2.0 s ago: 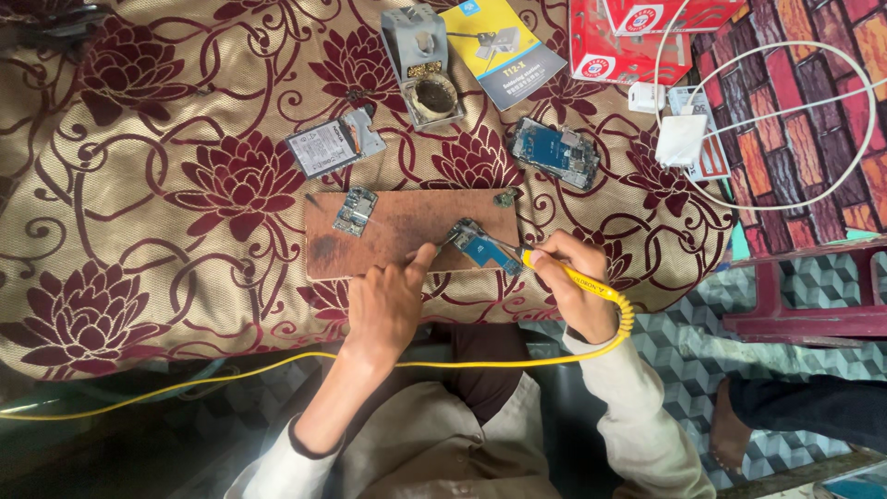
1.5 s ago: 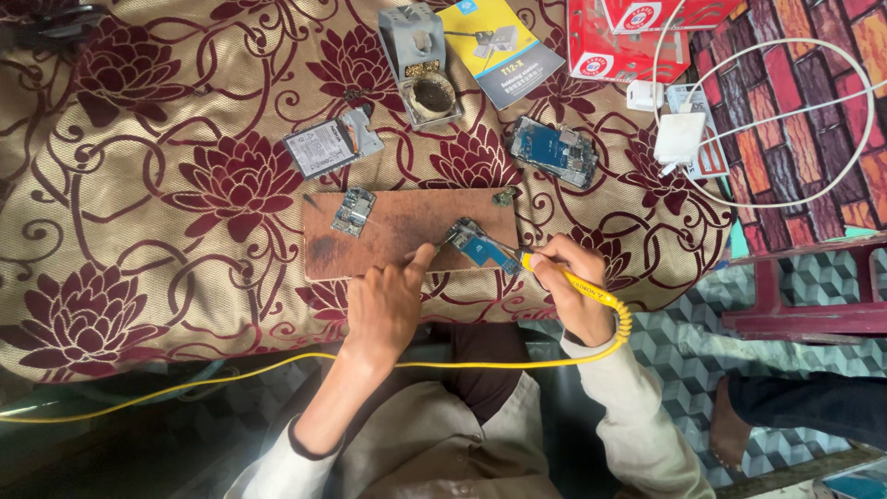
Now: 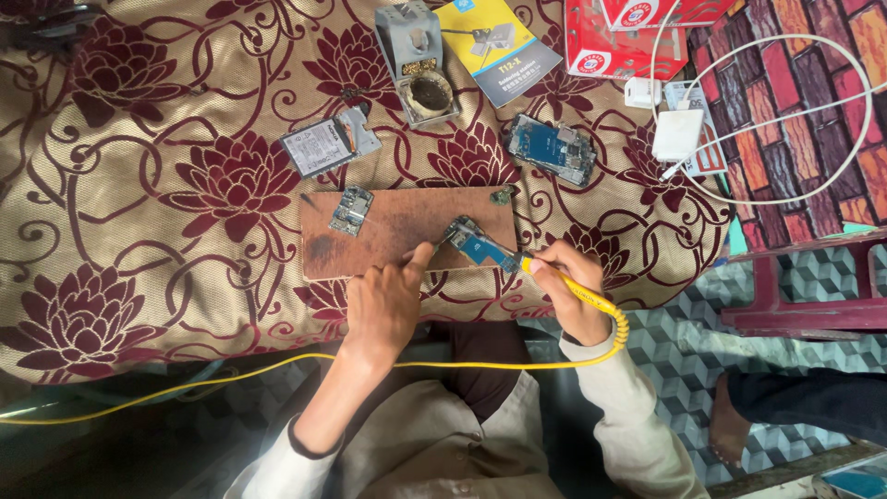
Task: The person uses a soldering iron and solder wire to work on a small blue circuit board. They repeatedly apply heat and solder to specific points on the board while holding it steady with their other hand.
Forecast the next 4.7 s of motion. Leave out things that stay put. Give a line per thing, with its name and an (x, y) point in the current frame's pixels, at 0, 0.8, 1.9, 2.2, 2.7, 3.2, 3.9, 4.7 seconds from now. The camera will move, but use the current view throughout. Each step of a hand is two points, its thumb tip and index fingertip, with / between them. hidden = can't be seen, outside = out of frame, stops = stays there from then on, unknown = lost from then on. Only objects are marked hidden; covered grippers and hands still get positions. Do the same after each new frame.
green-handled precision screwdriver: (432, 249) (430, 252) (416, 239) (418, 237) (414, 236) (411, 228) (409, 230) (417, 241)
left hand: (403, 274)/(416, 254) (399, 271)/(419, 239) (392, 250)/(400, 239) (405, 245)/(404, 239) (393, 249)/(405, 237) (395, 231)/(397, 220) (392, 237)/(394, 230) (401, 248)/(401, 236)

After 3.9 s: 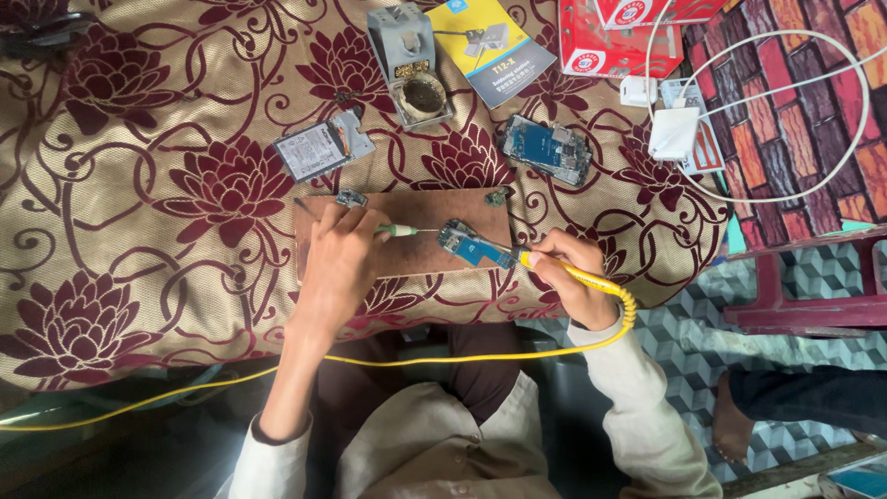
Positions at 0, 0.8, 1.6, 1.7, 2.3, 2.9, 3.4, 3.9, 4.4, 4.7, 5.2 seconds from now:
yellow soldering iron: (553, 269) (552, 269) (547, 270) (547, 269) (547, 269) (549, 270) (549, 269) (549, 264) (554, 258) (555, 259) (537, 280)
green-handled precision screwdriver: (399, 230) (407, 240) (431, 257) (434, 257) (425, 262) (431, 258) (425, 254) stops
left hand: (382, 237)/(384, 230) (391, 248)/(391, 236) (423, 295)/(424, 259) (429, 295)/(429, 260) (421, 296)/(421, 264) (422, 300)/(424, 258) (404, 288)/(410, 251) stops
right hand: (534, 258)/(537, 263) (532, 259)/(538, 265) (527, 260)/(531, 265) (526, 260)/(530, 264) (529, 261)/(531, 264) (527, 262)/(532, 264) (530, 260)/(534, 266) (531, 255)/(534, 262) (539, 251)/(541, 261) (538, 251)/(540, 261) (516, 271)/(520, 266)

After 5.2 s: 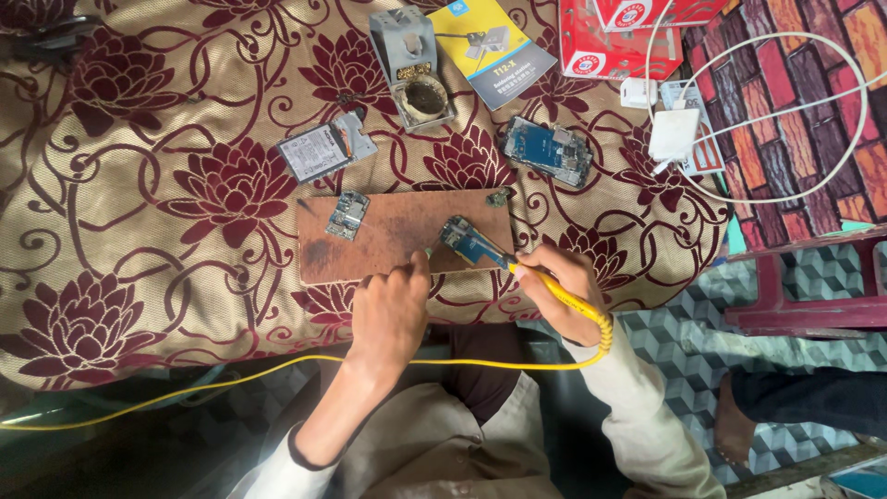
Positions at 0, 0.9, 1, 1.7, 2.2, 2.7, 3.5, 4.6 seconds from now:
right hand: (520, 272)/(524, 268) (522, 282)/(523, 269) (537, 266)/(533, 266) (534, 266)/(536, 268) (525, 273)/(531, 278) (529, 266)/(536, 280) stops

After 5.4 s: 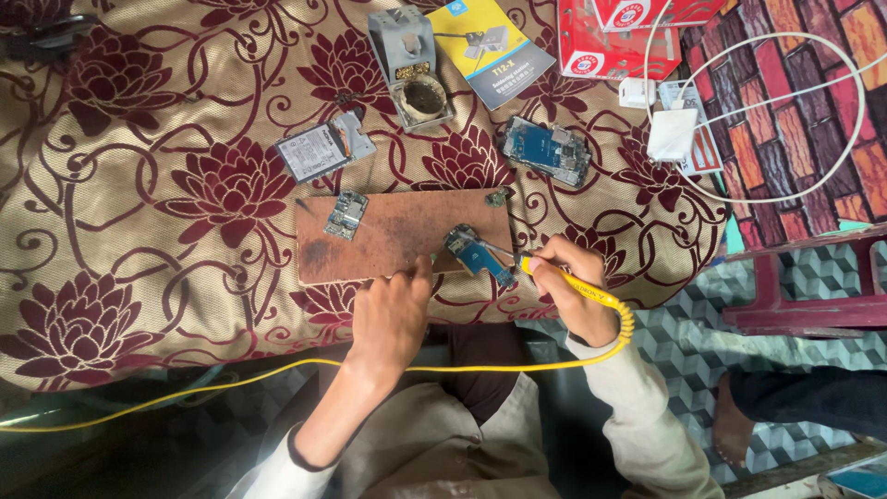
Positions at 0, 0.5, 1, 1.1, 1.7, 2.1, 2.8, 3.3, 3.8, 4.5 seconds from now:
left hand: (411, 294)/(419, 255) (410, 294)/(417, 254) (409, 291)/(417, 254) (409, 290)/(417, 254) (410, 289)/(418, 253) (409, 287)/(419, 250) (406, 285)/(415, 249) (407, 293)/(418, 248) (400, 281)/(411, 240) (393, 273)/(408, 243)

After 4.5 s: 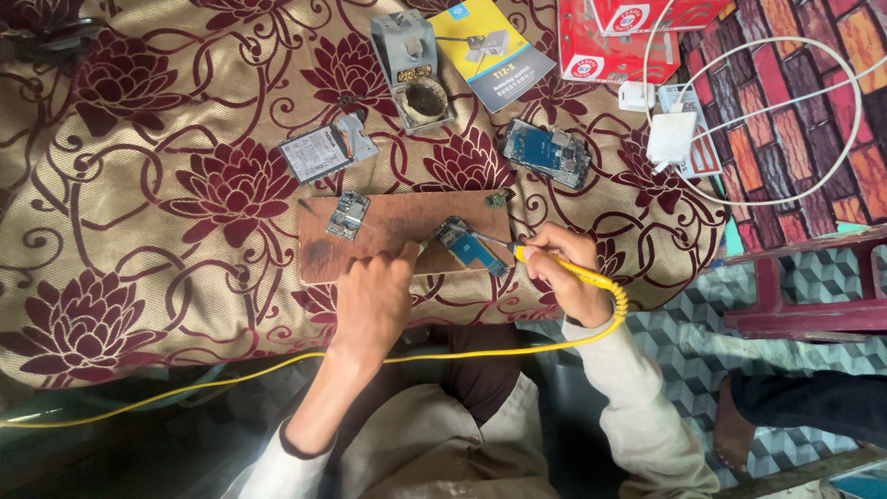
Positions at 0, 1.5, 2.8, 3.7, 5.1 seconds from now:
yellow soldering iron: (547, 262) (546, 262) (547, 263) (547, 262) (549, 284)
small blue L-shaped circuit board: (466, 247) (466, 247) (466, 247) (466, 247) (460, 264)
right hand: (531, 255)/(534, 264) (530, 254)/(532, 260) (530, 255)/(531, 261) (531, 254)/(533, 262) (533, 277)/(538, 275)

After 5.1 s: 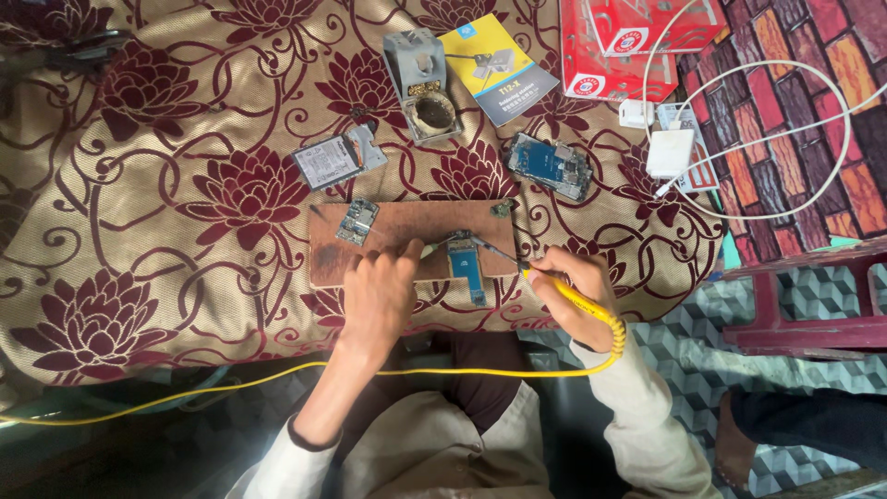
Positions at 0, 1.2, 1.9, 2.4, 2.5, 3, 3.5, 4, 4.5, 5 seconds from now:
yellow soldering iron: (549, 284) (538, 267) (539, 269) (552, 249) (553, 249) (558, 245) (558, 246) (548, 255) (554, 253) (554, 250)
green-handled precision screwdriver: (424, 251) (426, 246) (427, 244) (419, 232) (419, 229) (417, 228) (411, 228) stops
left hand: (398, 270)/(413, 239) (400, 268)/(416, 238) (398, 266)/(414, 237) (425, 238)/(416, 221) (430, 235)/(418, 219) (427, 234)/(419, 219) (422, 232)/(414, 218) stops
right hand: (534, 278)/(539, 276) (521, 260)/(527, 261) (522, 264)/(529, 266) (531, 246)/(538, 251) stops

